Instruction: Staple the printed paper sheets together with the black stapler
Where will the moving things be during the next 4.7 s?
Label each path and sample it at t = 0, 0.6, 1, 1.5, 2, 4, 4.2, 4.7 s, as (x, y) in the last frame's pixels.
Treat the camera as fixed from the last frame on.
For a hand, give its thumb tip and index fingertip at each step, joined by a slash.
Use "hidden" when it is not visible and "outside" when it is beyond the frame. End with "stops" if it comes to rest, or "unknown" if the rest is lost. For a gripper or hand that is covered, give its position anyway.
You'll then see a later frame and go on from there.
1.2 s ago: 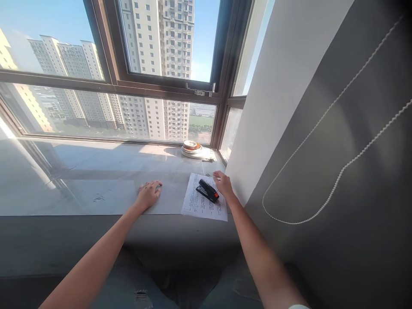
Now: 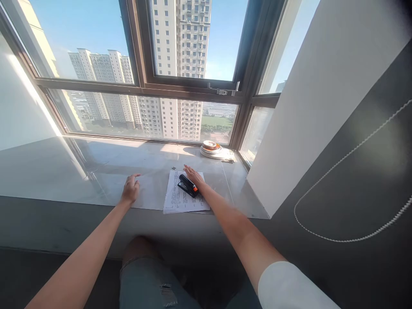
black stapler: (188, 186) (207, 187) (206, 184) (230, 184) (232, 184) (223, 191) stops
printed paper sheets: (186, 192) (205, 193) (203, 192) (203, 193) (202, 190) stops
left hand: (138, 180)/(141, 175) (178, 182)/(180, 181) (191, 186)/(189, 182) (187, 183)/(191, 180) (185, 180)/(189, 177) (184, 180)/(189, 181) stops
right hand: (187, 176)/(182, 171) (215, 170)/(211, 171) (210, 188)/(209, 181) (234, 186)/(233, 179) (234, 186)/(233, 180) (216, 180)/(221, 189) (216, 183)/(221, 190) (217, 183)/(223, 190)

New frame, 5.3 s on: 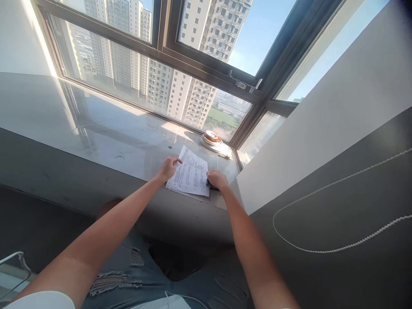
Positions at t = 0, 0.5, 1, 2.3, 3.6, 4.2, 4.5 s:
black stapler: (211, 184) (211, 183) (211, 182) (220, 182) (216, 181) (216, 168) (215, 155)
left hand: (176, 161)/(182, 164) (176, 161)/(182, 164) (175, 161)/(182, 164) (175, 161)/(182, 164) (177, 162)/(182, 164) (184, 172)/(187, 170) (184, 172)/(187, 169)
right hand: (208, 173)/(211, 180) (209, 173)/(209, 180) (209, 174)/(208, 181) (206, 179)/(204, 180) (215, 166)/(214, 175) (216, 171)/(218, 170) (215, 158)/(218, 156)

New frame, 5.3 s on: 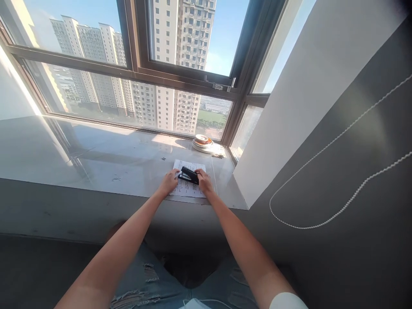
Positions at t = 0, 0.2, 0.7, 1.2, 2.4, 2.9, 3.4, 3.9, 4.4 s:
left hand: (175, 178)/(180, 172) (175, 176)/(179, 171) (174, 170)/(177, 170) (171, 169)/(175, 169) (177, 170)/(177, 170) (184, 179)/(182, 176) (186, 185)/(185, 180) (187, 184)/(186, 179) (183, 176)/(181, 179)
right hand: (198, 175)/(193, 172) (202, 177)/(195, 175) (201, 176)/(195, 175) (200, 175)/(194, 173) (193, 181)/(187, 175) (195, 178)/(197, 175) (183, 188)/(182, 186) (186, 184)/(185, 186) (211, 173)/(207, 174)

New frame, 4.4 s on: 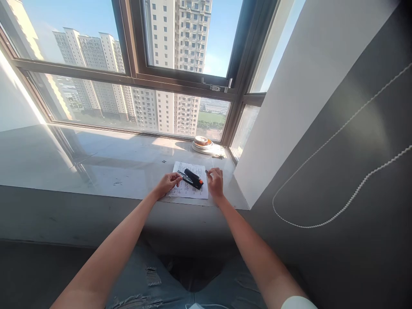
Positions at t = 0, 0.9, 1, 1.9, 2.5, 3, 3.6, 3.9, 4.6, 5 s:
small strip of staples: (207, 171) hidden hidden hidden hidden hidden (222, 169) stops
left hand: (183, 177)/(182, 181) (183, 178)/(181, 181) (183, 178)/(181, 181) (169, 169)/(171, 170) (167, 169)/(168, 164) (162, 172)/(166, 173) (167, 175)/(173, 171) (174, 173)/(179, 171) (178, 180)/(182, 179) (180, 180)/(181, 179)
right hand: (211, 174)/(208, 175) (216, 172)/(214, 173) (217, 172)/(214, 173) (217, 177)/(212, 176) (213, 175)/(215, 171) (213, 174)/(214, 172) (190, 180)/(191, 174) (191, 183)/(191, 176) stops

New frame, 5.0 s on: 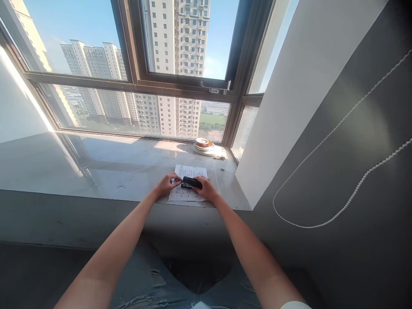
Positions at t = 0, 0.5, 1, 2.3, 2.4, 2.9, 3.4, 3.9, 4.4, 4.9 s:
black stapler: (192, 184) (192, 183) (196, 181) (191, 188) (198, 194) (219, 194) (209, 190) (175, 191) (201, 192) (205, 195)
printed paper sheets: (189, 184) (189, 184) (189, 184) (193, 183) (196, 186) (216, 187) (206, 184) (174, 183) (198, 184) (201, 186)
left hand: (181, 182)/(182, 181) (182, 183)/(183, 182) (181, 183)/(183, 181) (183, 184)/(182, 183) (182, 179)/(182, 180) (181, 177)/(179, 181) (179, 175)/(177, 182) (155, 170)/(153, 175) (165, 171)/(163, 177) (185, 183)/(186, 175)
right hand: (193, 188)/(191, 180) (193, 187)/(191, 180) (197, 185)/(197, 178) (193, 193)/(191, 185) (199, 198)/(198, 190) (233, 175)/(224, 179) (207, 172)/(214, 168) (175, 171)/(177, 165) (197, 172)/(200, 165) (203, 171)/(201, 167)

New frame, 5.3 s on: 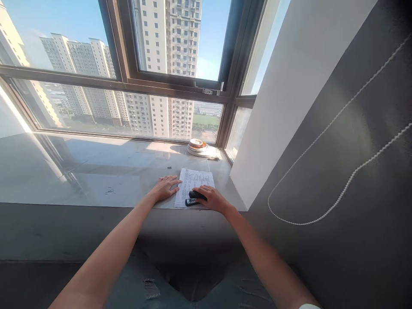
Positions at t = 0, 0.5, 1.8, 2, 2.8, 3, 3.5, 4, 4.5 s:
black stapler: (197, 198) (221, 181) (216, 180) stops
left hand: (179, 188)/(182, 181) (176, 188)/(181, 183) (172, 185)/(177, 180) stops
right hand: (195, 199)/(192, 190) (223, 181)/(221, 174) (219, 180)/(218, 173) stops

